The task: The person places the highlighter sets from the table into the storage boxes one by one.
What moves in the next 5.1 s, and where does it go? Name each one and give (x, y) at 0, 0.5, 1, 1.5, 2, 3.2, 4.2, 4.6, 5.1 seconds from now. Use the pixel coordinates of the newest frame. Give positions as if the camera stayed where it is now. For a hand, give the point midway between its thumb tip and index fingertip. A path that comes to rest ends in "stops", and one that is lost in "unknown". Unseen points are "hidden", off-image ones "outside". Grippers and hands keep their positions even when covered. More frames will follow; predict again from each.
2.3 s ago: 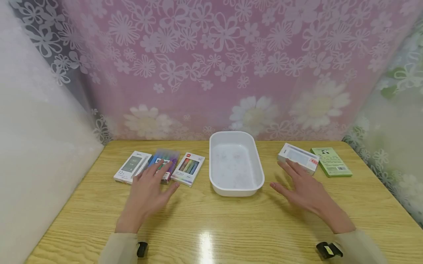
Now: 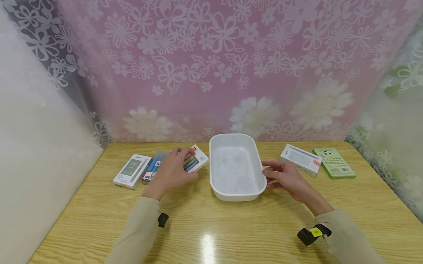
white box of multicolored highlighters: (191, 161) (210, 160) (230, 163) (238, 168) (238, 177) (239, 181) stops
left hand: (200, 163) (217, 164) (238, 167) (247, 173) (247, 180) (248, 179) (228, 165) (202, 162) (184, 162)

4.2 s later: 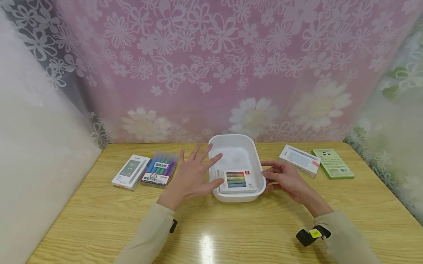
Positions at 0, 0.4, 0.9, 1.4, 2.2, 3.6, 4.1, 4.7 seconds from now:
clear pack of blue, green and purple highlighters: (161, 169) (161, 169) (161, 169) (163, 166) (169, 174) (191, 155) (203, 149) (221, 141)
left hand: (227, 166) (202, 162) (183, 163) (181, 168) (184, 173) (199, 161) (209, 156) (227, 148)

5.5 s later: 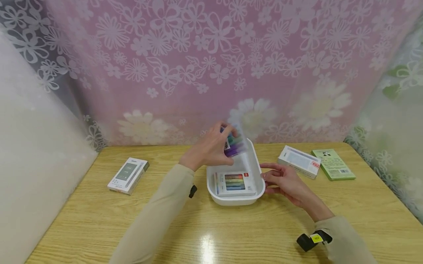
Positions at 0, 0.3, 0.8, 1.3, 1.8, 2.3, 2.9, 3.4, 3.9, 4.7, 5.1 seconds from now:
clear pack of blue, green and purple highlighters: (231, 142) (233, 147) (232, 154) (230, 161) (229, 163) stops
left hand: (239, 148) (242, 152) (243, 159) (241, 168) (239, 171) (241, 173) (243, 175) (242, 186) (237, 174) (156, 160) (150, 165)

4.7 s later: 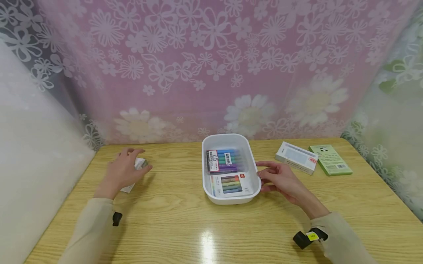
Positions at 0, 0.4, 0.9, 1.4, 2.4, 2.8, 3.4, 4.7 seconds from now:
white box with gray-green panel: (132, 172) (131, 172) (132, 173) (132, 174) (148, 164) (158, 163) (167, 161) (206, 161)
left hand: (154, 158) (148, 163) (144, 165) (145, 165) (160, 159) (169, 161) (178, 161) (216, 164)

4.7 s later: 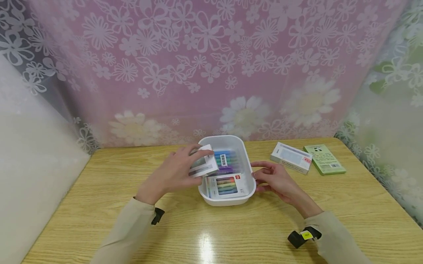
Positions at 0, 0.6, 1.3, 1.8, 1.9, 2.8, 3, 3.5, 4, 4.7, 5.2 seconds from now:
white box with gray-green panel: (201, 163) (215, 167) (228, 173) (226, 179) (225, 180) (221, 181) stops
left hand: (212, 166) (226, 171) (239, 174) (239, 181) (239, 181) (226, 163) (209, 157) (204, 164) (203, 164) stops
right hand: (256, 169) (256, 169) (256, 169) (256, 169) (255, 169) (256, 169) (256, 169) (256, 169) (255, 169) (253, 170) (265, 166)

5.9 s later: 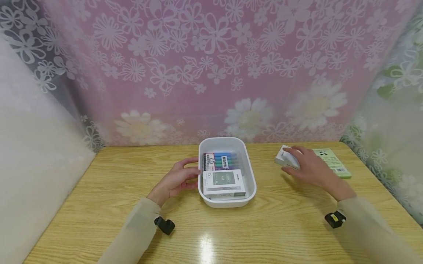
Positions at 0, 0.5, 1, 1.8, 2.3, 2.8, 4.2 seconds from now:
white box with pale blue panel and red label: (293, 159) (294, 160) (293, 164) (290, 164) (287, 159) (272, 153) (237, 147)
right hand: (286, 158) (292, 158) (292, 163) (290, 164) (287, 161) (273, 156) (238, 150)

